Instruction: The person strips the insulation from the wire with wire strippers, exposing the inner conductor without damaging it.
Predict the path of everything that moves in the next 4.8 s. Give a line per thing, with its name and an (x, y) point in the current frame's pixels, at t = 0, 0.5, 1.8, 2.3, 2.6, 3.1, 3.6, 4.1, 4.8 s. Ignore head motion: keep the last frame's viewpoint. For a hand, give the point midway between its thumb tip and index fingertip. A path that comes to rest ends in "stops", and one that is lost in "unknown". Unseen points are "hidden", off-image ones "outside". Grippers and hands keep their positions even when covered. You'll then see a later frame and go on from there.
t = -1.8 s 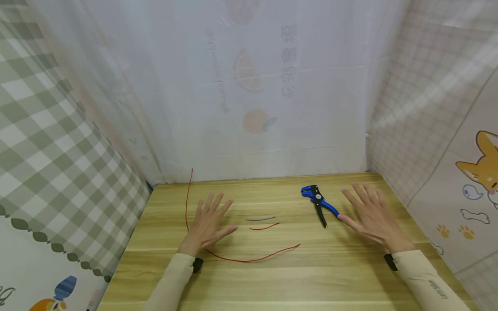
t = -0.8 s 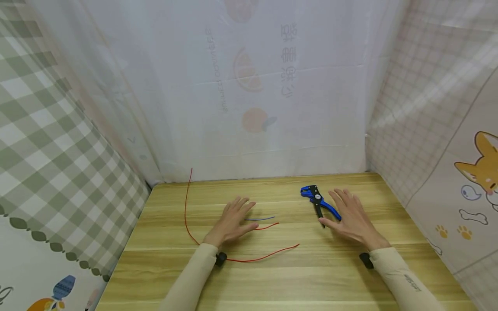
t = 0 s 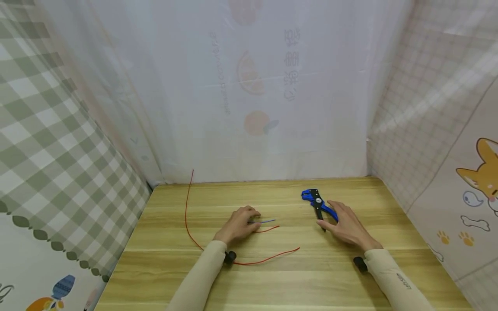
blue and black wire stripper: (319, 203) (319, 203) (329, 210) (331, 209) (326, 208) (317, 212) (312, 218) (307, 219) (306, 220)
short blue wire: (261, 222) (262, 222) (263, 215) (266, 212) (266, 211) (266, 204) (272, 205) (276, 205) (277, 206)
left hand: (266, 222) (265, 224) (267, 217) (267, 218) (265, 216) (264, 213) (268, 211) (271, 210) (272, 212)
right hand: (329, 212) (326, 214) (333, 219) (328, 221) (322, 216) (314, 222) (309, 230) (303, 233) (302, 234)

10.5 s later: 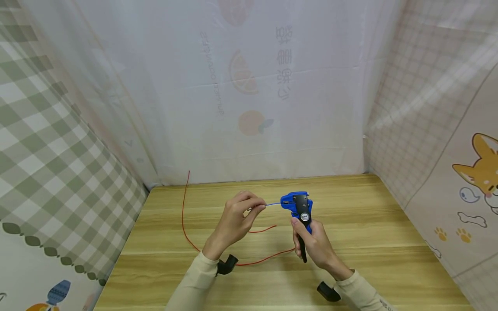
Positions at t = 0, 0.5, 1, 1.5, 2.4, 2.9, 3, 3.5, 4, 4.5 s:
blue and black wire stripper: (303, 218) (303, 218) (303, 218) (303, 218) (318, 213) (318, 215) (319, 215) (322, 214) (325, 214) (327, 214)
short blue wire: (274, 204) (274, 204) (273, 204) (272, 204) (259, 200) (257, 201) (257, 200) (253, 199) (253, 202) (253, 205)
left hand: (271, 208) (271, 209) (270, 209) (269, 209) (259, 206) (257, 206) (257, 206) (255, 204) (255, 206) (255, 209)
right hand: (299, 232) (299, 233) (299, 232) (299, 232) (312, 223) (312, 225) (312, 225) (314, 224) (316, 223) (319, 224)

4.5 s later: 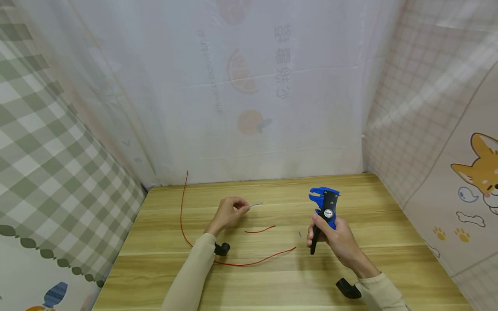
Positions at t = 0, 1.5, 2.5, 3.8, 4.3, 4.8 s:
blue and black wire stripper: (326, 214) hidden (321, 217) (317, 220) stops
left hand: (254, 210) (248, 215) (250, 215) (267, 228) (269, 231) (267, 233)

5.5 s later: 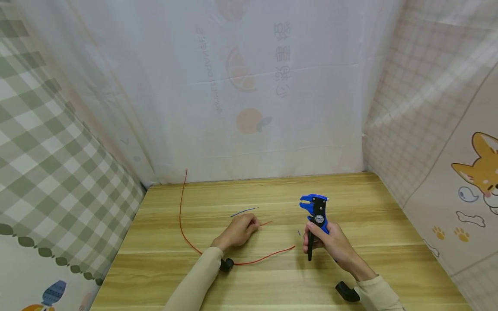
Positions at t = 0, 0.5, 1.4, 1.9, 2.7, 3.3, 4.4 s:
blue and black wire stripper: (317, 220) (317, 221) (314, 222) (311, 224) (305, 226) (302, 227) (299, 227)
short red wire: (260, 225) (257, 216) (257, 210) (257, 204) (269, 207) (273, 208) (274, 209)
left hand: (264, 228) (259, 219) (259, 211) (258, 208) (265, 210) (268, 211) (270, 212)
right hand: (312, 229) (312, 231) (309, 232) (306, 234) (299, 238) (296, 240) (294, 241)

